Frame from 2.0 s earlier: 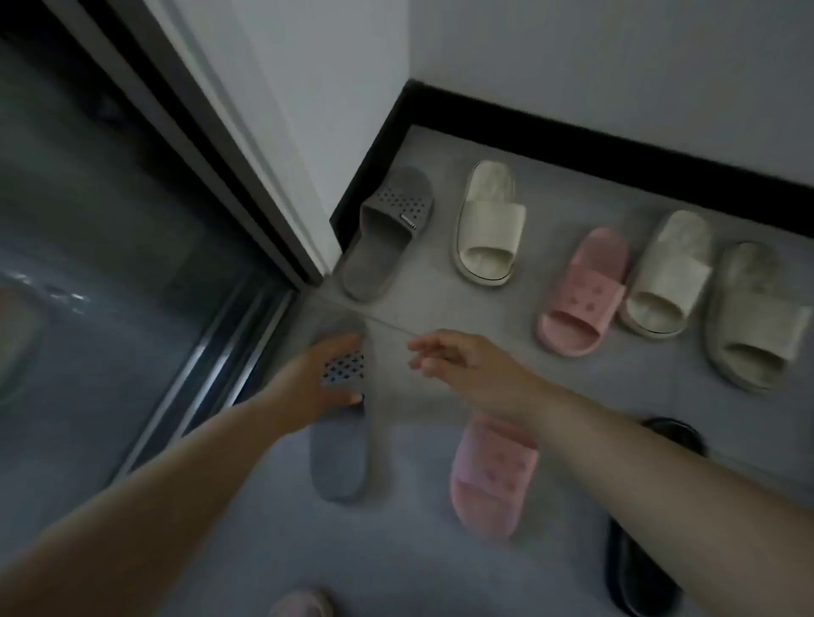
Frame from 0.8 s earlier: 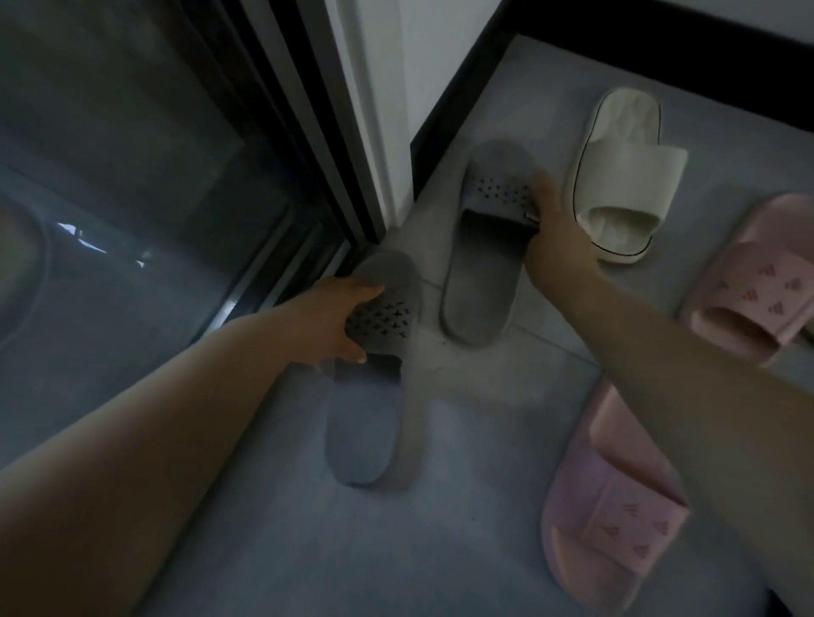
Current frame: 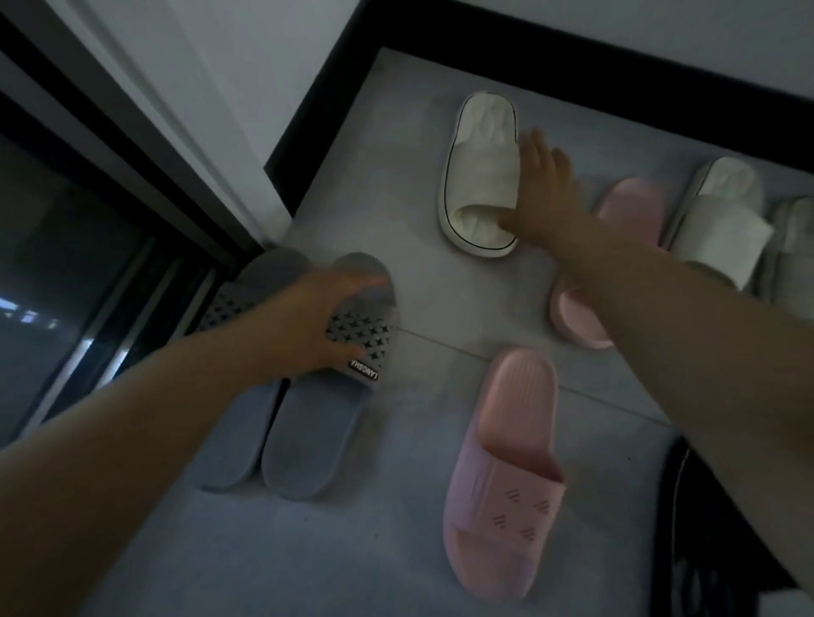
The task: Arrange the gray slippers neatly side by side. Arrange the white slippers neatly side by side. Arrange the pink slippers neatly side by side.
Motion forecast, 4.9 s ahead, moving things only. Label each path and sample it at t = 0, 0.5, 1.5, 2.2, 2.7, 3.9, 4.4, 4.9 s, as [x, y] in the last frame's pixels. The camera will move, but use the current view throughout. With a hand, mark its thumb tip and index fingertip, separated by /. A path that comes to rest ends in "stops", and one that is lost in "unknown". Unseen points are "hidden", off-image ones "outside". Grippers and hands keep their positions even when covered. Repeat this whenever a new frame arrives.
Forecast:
white slipper with black trim: [482, 174] [459, 260] [462, 295] [463, 300] [441, 321] [441, 384] [451, 354] [451, 354]
white slipper with black trim: [719, 232] [719, 232] [719, 232] [777, 213] [490, 442] [558, 434] stops
pink slipper: [610, 261] [610, 261] [610, 261] [610, 261] [610, 261] [646, 241] [633, 244] [649, 411]
pink slipper: [506, 473] [506, 473] [506, 473] [506, 473] [506, 473] [506, 473] [506, 473] [778, 519]
left hand: [364, 353]/[382, 270] [444, 329]/[444, 220] [447, 338]/[462, 246] [451, 350]/[483, 264] [420, 373]/[458, 294] [538, 439]/[564, 344] [552, 439]/[557, 381] [653, 458]/[666, 349]
right hand: [491, 220]/[525, 139] [453, 306]/[490, 205] [730, 367]/[741, 306] [726, 249]/outside [490, 529]/[496, 412] [654, 344]/[670, 278] [660, 296]/[641, 223] [740, 481]/[740, 381]

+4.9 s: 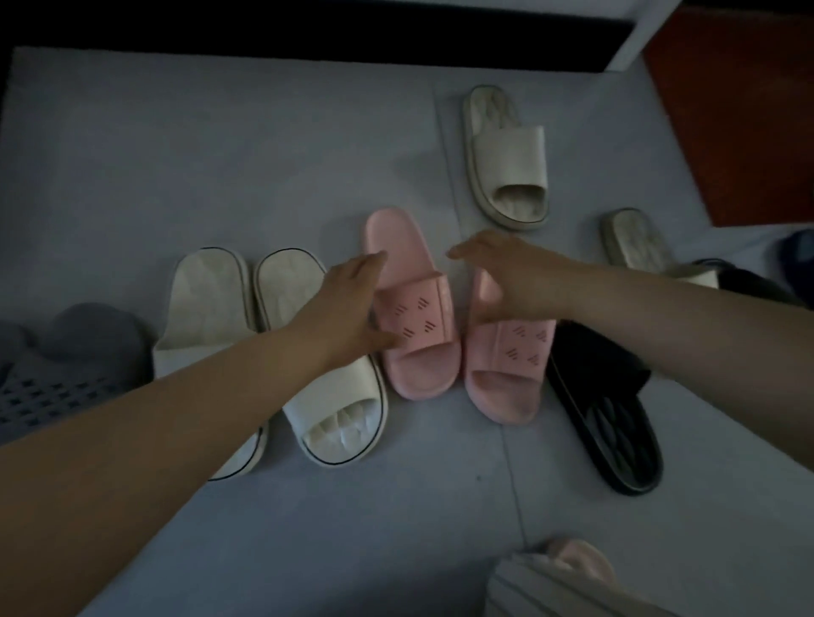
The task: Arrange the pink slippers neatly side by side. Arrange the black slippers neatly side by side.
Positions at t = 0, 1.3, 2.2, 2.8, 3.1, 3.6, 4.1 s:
pink slipper: [411, 305] [422, 351] [416, 375] stops
pink slipper: [509, 341] [479, 312] [508, 331] stops
worn off-white slipper: [506, 158] [506, 158] [506, 158] [506, 158] [506, 158] [521, 177] [610, 301]
black slipper with white trim: [604, 401] [604, 401] [604, 401] [607, 401] [613, 397] [706, 388] [778, 369]
left hand: [404, 341]/[383, 247] [432, 390]/[437, 318] [546, 292]/[547, 240] [587, 236]/[561, 209] [566, 221]/[532, 156] [538, 218]/[540, 142] [684, 301]/[678, 235]
right hand: [467, 326]/[447, 249] [446, 331]/[443, 298] [770, 374]/[717, 307] [632, 394]/[572, 314] [642, 391]/[593, 325] [756, 403]/[708, 328] [811, 386]/[780, 310]

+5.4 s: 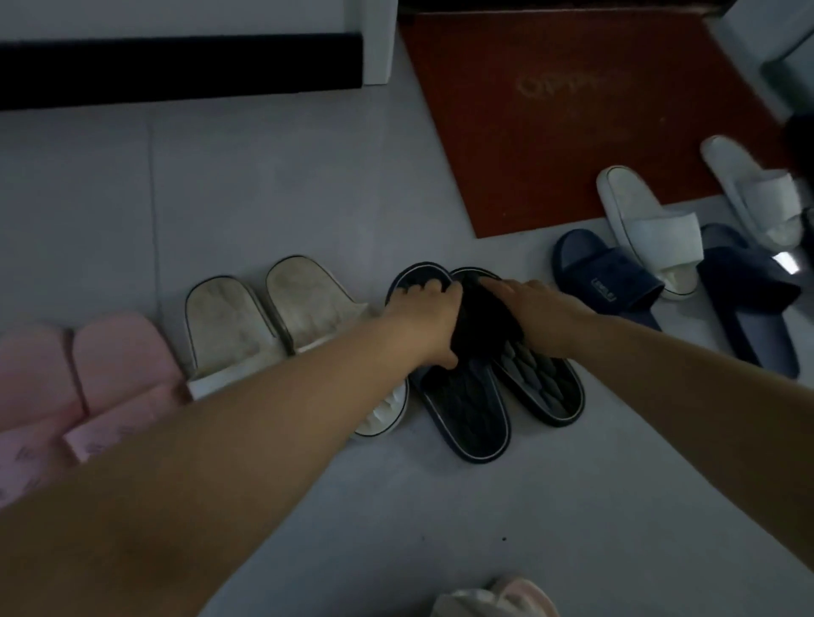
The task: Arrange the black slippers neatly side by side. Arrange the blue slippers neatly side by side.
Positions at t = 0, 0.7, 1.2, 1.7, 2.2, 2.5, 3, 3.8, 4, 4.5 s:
black slipper with white trim: [452, 364] [458, 358] [461, 311] stops
black slipper with white trim: [519, 346] [518, 335] [519, 319] stops
navy blue slipper: [608, 282] [608, 282] [608, 282] [608, 282] [631, 312] [638, 310] [613, 313] [595, 330] [595, 330] [609, 309]
navy blue slipper: [750, 299] [750, 299] [750, 299] [750, 299] [735, 310] [727, 311] [773, 312] [642, 328] [675, 325] [653, 328]
left hand: [459, 369]/[461, 281] [488, 345]/[471, 259] [483, 284]/[461, 261] [604, 311]/[583, 279] [674, 286]/[630, 226] [672, 293]/[628, 231] [629, 303]/[597, 243] [598, 320]/[582, 253] [601, 325]/[582, 254] [697, 300]/[667, 232]
right hand: [515, 327]/[483, 271] [518, 327]/[525, 263] [568, 359]/[559, 261] [809, 373]/[775, 293] [759, 300]/[746, 231] [748, 300]/[727, 243] outside/[793, 248] [695, 313]/[652, 270] [712, 312]/[669, 267] [724, 329]/[714, 249]

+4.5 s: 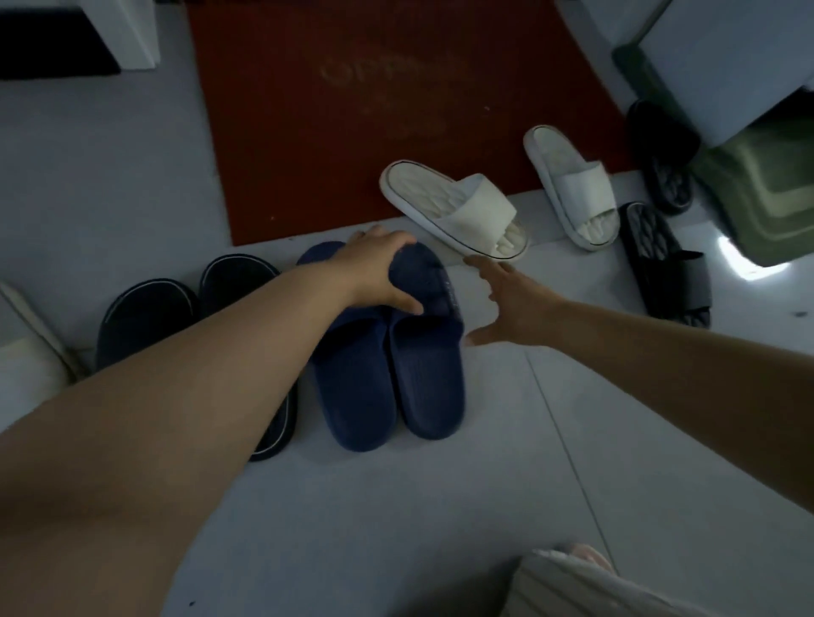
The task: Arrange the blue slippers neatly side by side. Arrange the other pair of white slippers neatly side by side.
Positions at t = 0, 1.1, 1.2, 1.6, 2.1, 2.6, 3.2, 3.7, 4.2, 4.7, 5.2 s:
navy blue slipper: [425, 341] [417, 320] stops
white quilted slipper: [454, 212] [467, 214] [478, 224] [518, 283] [522, 279] [518, 269] stops
white quilted slipper: [572, 187] [572, 187] [572, 187] [575, 190] [558, 268] [564, 260] stops
black quilted slipper: [666, 267] [666, 267] [666, 267] [666, 267] [666, 267] [674, 272] [679, 265] [677, 263] [707, 258] [704, 257] [752, 274]
black quilted slipper: [663, 156] [663, 156] [663, 156] [663, 156] [663, 156] [663, 156] [661, 157] [678, 190] [706, 218] [721, 214] [673, 238]
left hand: [426, 314]/[416, 235] [487, 299]/[441, 235] [503, 294]/[455, 227] [561, 312]/[527, 246] [549, 312]/[546, 249] [617, 273]/[600, 202] [686, 285]/[659, 259] [677, 285]/[652, 261] [701, 292]/[676, 247] [690, 293]/[655, 250] [640, 202]/[632, 167]
right hand: [461, 345]/[465, 254] [505, 215]/[461, 183] [505, 238]/[474, 197] [585, 200]/[580, 141] [590, 287]/[571, 255] [717, 302]/[667, 255] [697, 161]/[663, 146] [722, 197]/[717, 164] [738, 213]/[757, 182] [768, 204]/[785, 158] [734, 199]/[724, 155]

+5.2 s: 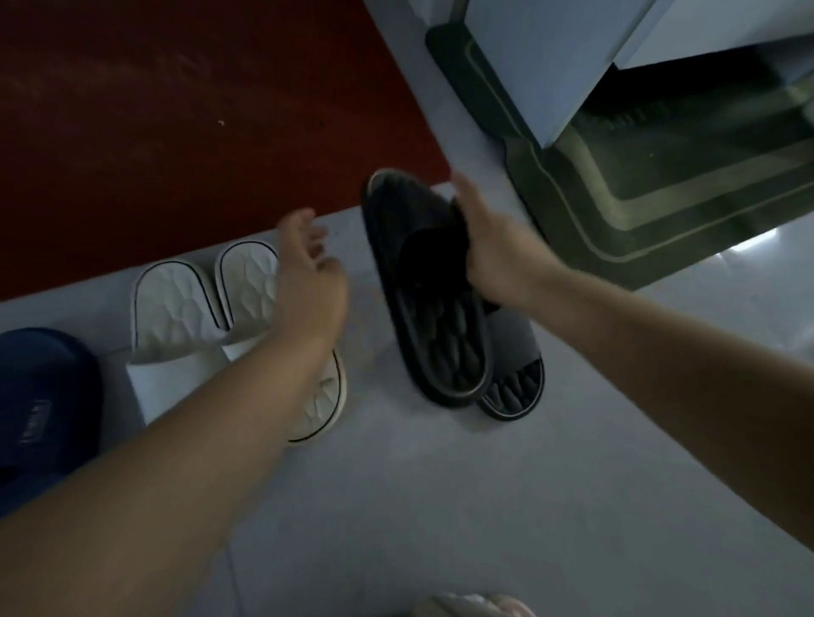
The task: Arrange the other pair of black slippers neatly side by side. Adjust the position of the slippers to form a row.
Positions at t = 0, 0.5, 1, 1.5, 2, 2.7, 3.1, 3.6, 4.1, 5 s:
white quilted slipper: [280, 341] [280, 341] [280, 341] [280, 341] [280, 341] [280, 341] [280, 341] [280, 341] [280, 341] [275, 387]
black quilted slipper: [504, 343] [488, 328] [583, 305] [517, 310] [515, 277] [521, 239] [495, 264] [494, 262] [513, 252] [508, 256]
black quilted slipper: [429, 288] [388, 344] [532, 344] [398, 356] [433, 341] [464, 279] [436, 305] [435, 300] [452, 284] [446, 266]
left hand: [327, 256]/[315, 205] [390, 334]/[358, 274] [474, 301]/[491, 281] [430, 367]/[411, 293] [425, 317]/[397, 264] [456, 292]/[423, 265] [429, 294]/[385, 237] [419, 284]/[391, 234] [424, 282]/[399, 232] [145, 342]/[131, 278]
right hand: [468, 239]/[451, 177] [508, 353]/[471, 278] [599, 290]/[609, 201] [460, 339]/[484, 307] [508, 280]/[560, 232] [493, 282]/[510, 247] [480, 296]/[477, 264] [504, 272]/[502, 243] [493, 291]/[504, 262] [203, 365]/[227, 343]

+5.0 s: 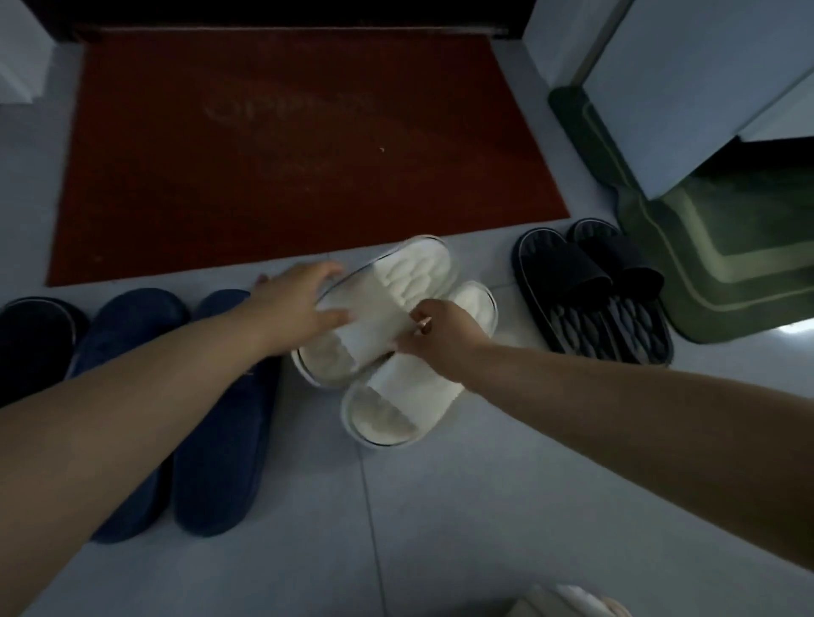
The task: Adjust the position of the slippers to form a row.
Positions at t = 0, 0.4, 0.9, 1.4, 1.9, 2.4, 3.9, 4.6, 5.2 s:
white quilted slipper: [373, 309] [467, 310] [472, 327] [444, 336] [468, 334] [472, 332] [242, 300] [242, 300] hidden
white quilted slipper: [420, 369] [411, 361] [414, 358] [371, 339] [394, 342] [399, 341] hidden hidden hidden
left hand: [360, 310]/[346, 262] [392, 338]/[364, 279] [412, 354]/[383, 291] [367, 311]/[360, 266] [395, 315]/[383, 273] [402, 314]/[389, 270] outside outside outside
right hand: [389, 337]/[402, 323] [495, 333]/[493, 322] [480, 324]/[484, 281] [472, 341]/[466, 305] [493, 327]/[488, 280] [502, 311]/[481, 263] outside outside outside

